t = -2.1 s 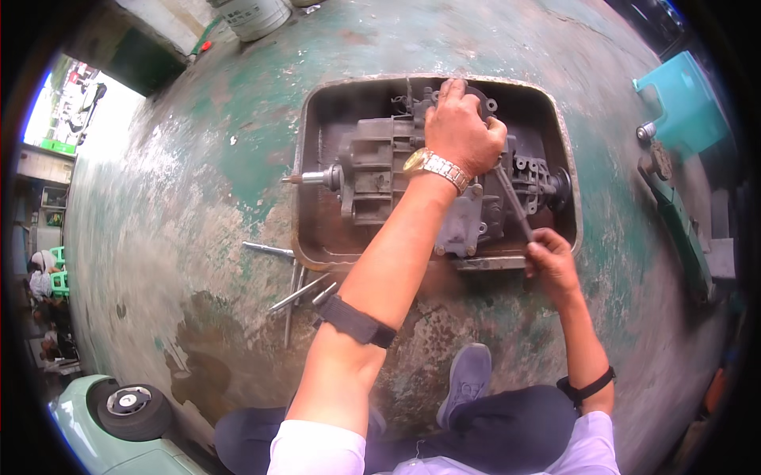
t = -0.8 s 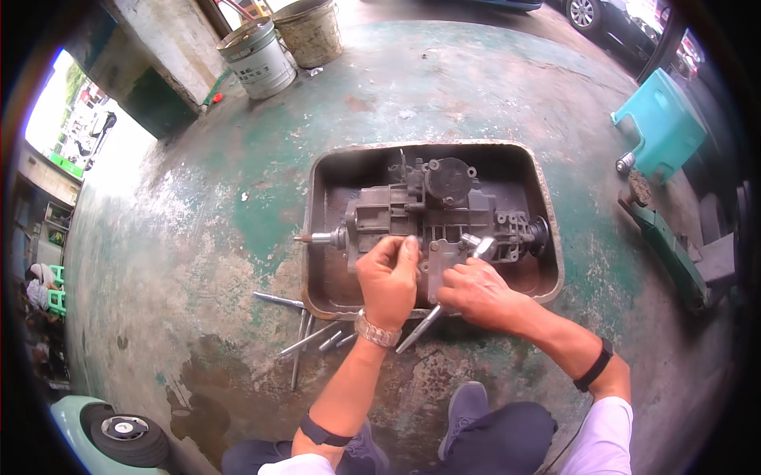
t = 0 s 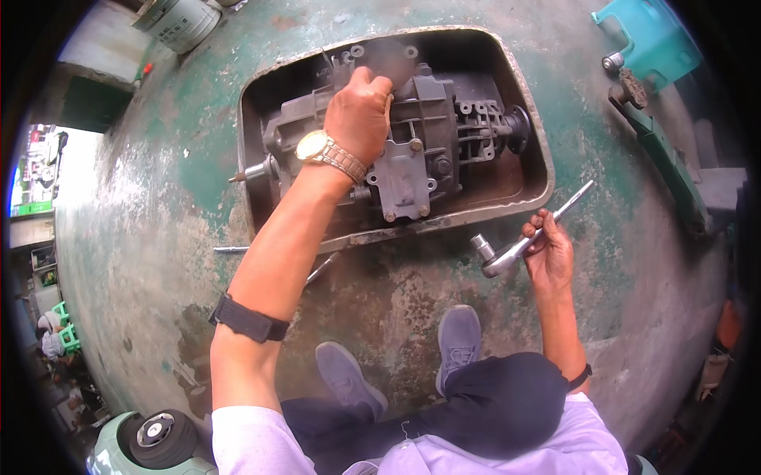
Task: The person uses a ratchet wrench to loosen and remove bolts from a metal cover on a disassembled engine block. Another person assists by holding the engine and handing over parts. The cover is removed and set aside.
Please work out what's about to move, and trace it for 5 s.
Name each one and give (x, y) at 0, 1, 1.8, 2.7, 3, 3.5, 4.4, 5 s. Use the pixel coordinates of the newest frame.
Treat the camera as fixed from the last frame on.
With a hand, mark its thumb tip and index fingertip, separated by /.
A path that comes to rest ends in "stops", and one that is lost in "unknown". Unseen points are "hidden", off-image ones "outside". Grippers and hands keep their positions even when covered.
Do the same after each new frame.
chrome ratchet wrench: (531, 237) (513, 264) (531, 271) (524, 263) (520, 258) stops
left hand: (389, 96)/(387, 90) (392, 96)/(391, 90) (386, 102)/(385, 99) (383, 96)/(375, 81) (382, 102)/(375, 87) (389, 96)/(374, 87) (398, 96)/(385, 84) (366, 171)/(364, 174)
right hand: (551, 213)/(542, 211) (527, 235)/(520, 237) (537, 253)/(531, 254) (510, 248)/(517, 238) (509, 238)/(514, 229) (440, 137)/(441, 120) (429, 169)/(432, 149) (516, 264)/(523, 246)

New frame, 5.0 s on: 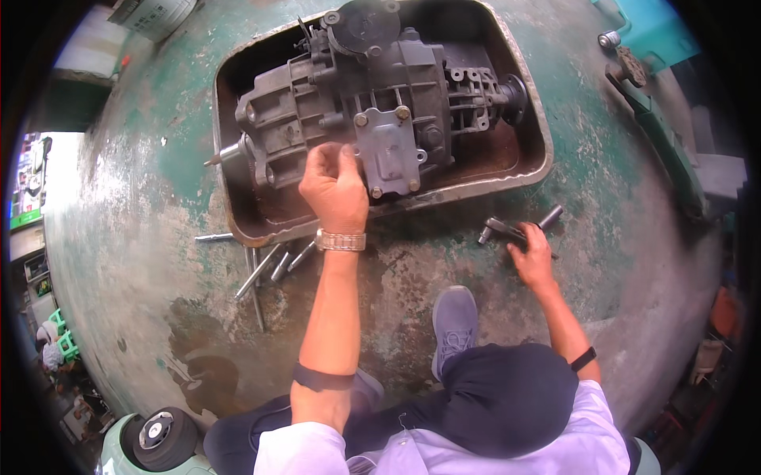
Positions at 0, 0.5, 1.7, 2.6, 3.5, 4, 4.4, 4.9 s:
chrome ratchet wrench: (516, 235) (517, 260) (437, 232) (405, 258) (406, 259) (424, 286) (435, 259) (437, 262)
left hand: (348, 144)/(345, 148) (378, 173)/(371, 179) (392, 184)/(378, 189) (395, 183)/(381, 192) (371, 189)/(378, 194) (458, 186)/(438, 169) (449, 205)/(428, 199) (451, 205)/(431, 204)
right hand: (512, 242)/(519, 223) (502, 243)/(507, 233) (447, 226)/(457, 200) (429, 217)/(441, 202) (418, 221)/(432, 203) (416, 235)/(417, 225) (430, 273)/(426, 274) (438, 290)/(438, 297)

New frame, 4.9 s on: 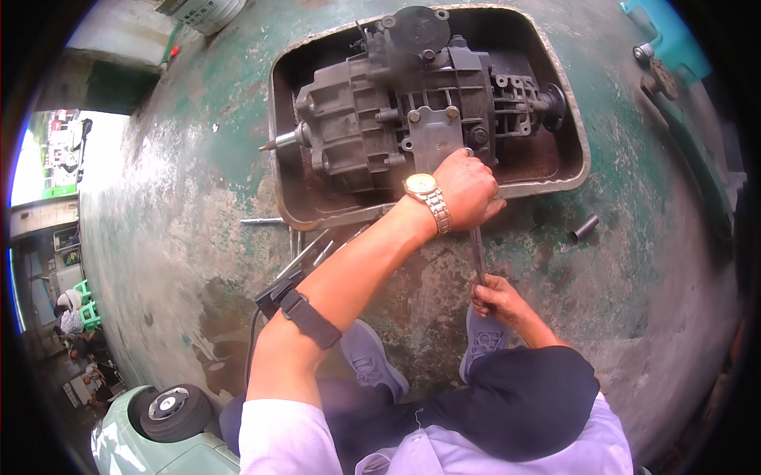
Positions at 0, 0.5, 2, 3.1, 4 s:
chrome ratchet wrench: (478, 252) (484, 259) (419, 225) (415, 241) (531, 170)
left hand: (493, 204)/(474, 202) (497, 197)/(488, 203) (433, 267)/(443, 285) (469, 200)/(465, 181) (481, 189)/(461, 185)
right hand: (475, 287)/(475, 295) (466, 312)/(488, 308) (378, 265)/(379, 255) (395, 300)/(391, 267) (585, 132)/(585, 147)

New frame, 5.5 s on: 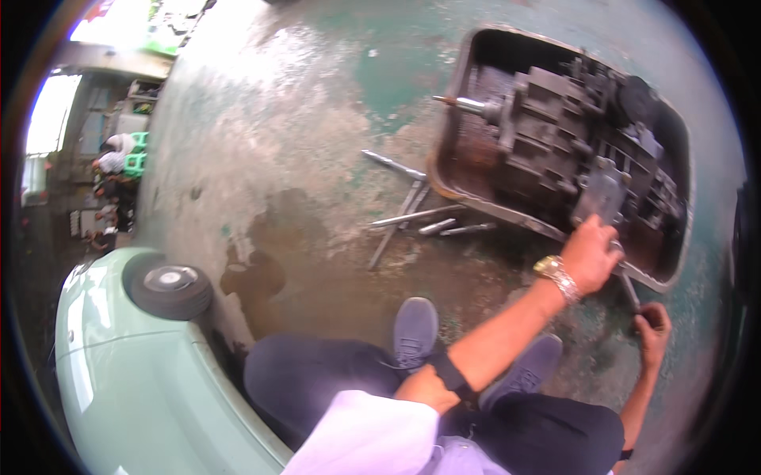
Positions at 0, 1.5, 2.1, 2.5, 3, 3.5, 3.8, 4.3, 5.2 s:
chrome ratchet wrench: (628, 289) (567, 292) (569, 300) (629, 271) (537, 196) (572, 295) (606, 294) (583, 163) (585, 287)
left hand: (616, 254)/(611, 241) (602, 267)/(608, 233) (611, 265)/(609, 244) (616, 255)/(607, 240) (524, 163)/(522, 166) (602, 269)/(600, 241) (612, 263)/(603, 245) (582, 258)/(579, 255) (608, 261)/(604, 250)
right hand: (637, 320)/(642, 304) (538, 330)/(539, 322) (552, 334)/(536, 326) (649, 279)/(635, 275) (539, 210)/(537, 200) (531, 342)/(532, 327) (584, 312)/(584, 300) (582, 203)/(587, 195) (532, 341)/(539, 321)

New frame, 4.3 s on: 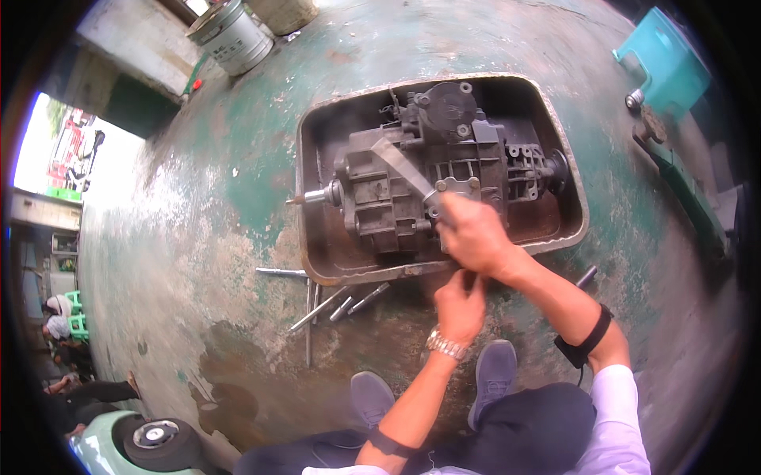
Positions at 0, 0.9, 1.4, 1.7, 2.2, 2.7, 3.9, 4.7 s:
chrome ratchet wrench: (429, 194) (493, 291) (538, 240) (483, 173) (470, 262) (466, 304) (432, 279) (496, 289)
left hand: (474, 271)/(471, 270) (499, 259)/(491, 252) (503, 247)/(490, 243) (486, 260)/(478, 263) (469, 248)/(457, 242) (497, 263)/(483, 245) (455, 225)/(446, 217) (504, 249)/(485, 244)
right hand: (445, 227)/(447, 218) (474, 359)/(469, 341) (542, 240)/(530, 238) (472, 218)/(479, 197) (434, 298)/(427, 282) (455, 366)/(449, 352) (423, 286)/(412, 276) (503, 327)/(491, 314)

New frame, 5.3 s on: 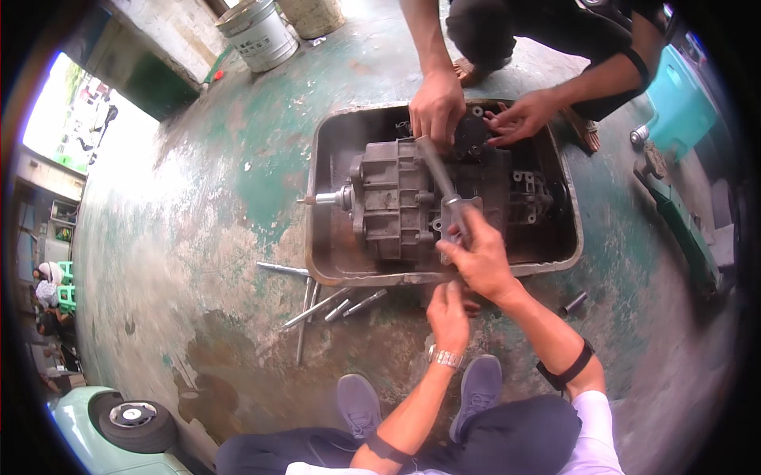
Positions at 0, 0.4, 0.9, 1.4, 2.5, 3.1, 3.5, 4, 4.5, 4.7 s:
chrome ratchet wrench: (449, 196) (472, 283) (481, 309) (530, 261) (422, 290) (448, 308) (470, 310) (523, 298) (530, 339) (533, 342)
left hand: (450, 280)/(462, 286) (489, 263)/(474, 254) (496, 277)/(480, 259) (497, 270)/(483, 265) (483, 286)/(475, 267) (494, 299)/(488, 282) (456, 304)/(456, 318) (465, 262)/(479, 269) (475, 249)/(491, 260) (479, 256)/(491, 264)
right hand: (446, 245)/(453, 219) (434, 318)/(426, 302) (460, 375)/(450, 361) (531, 259)/(519, 260) (442, 294)/(441, 275) (460, 279)/(484, 253) (466, 282)/(470, 273) (498, 303)/(502, 280) (505, 339)/(520, 331) (508, 345)/(522, 334)

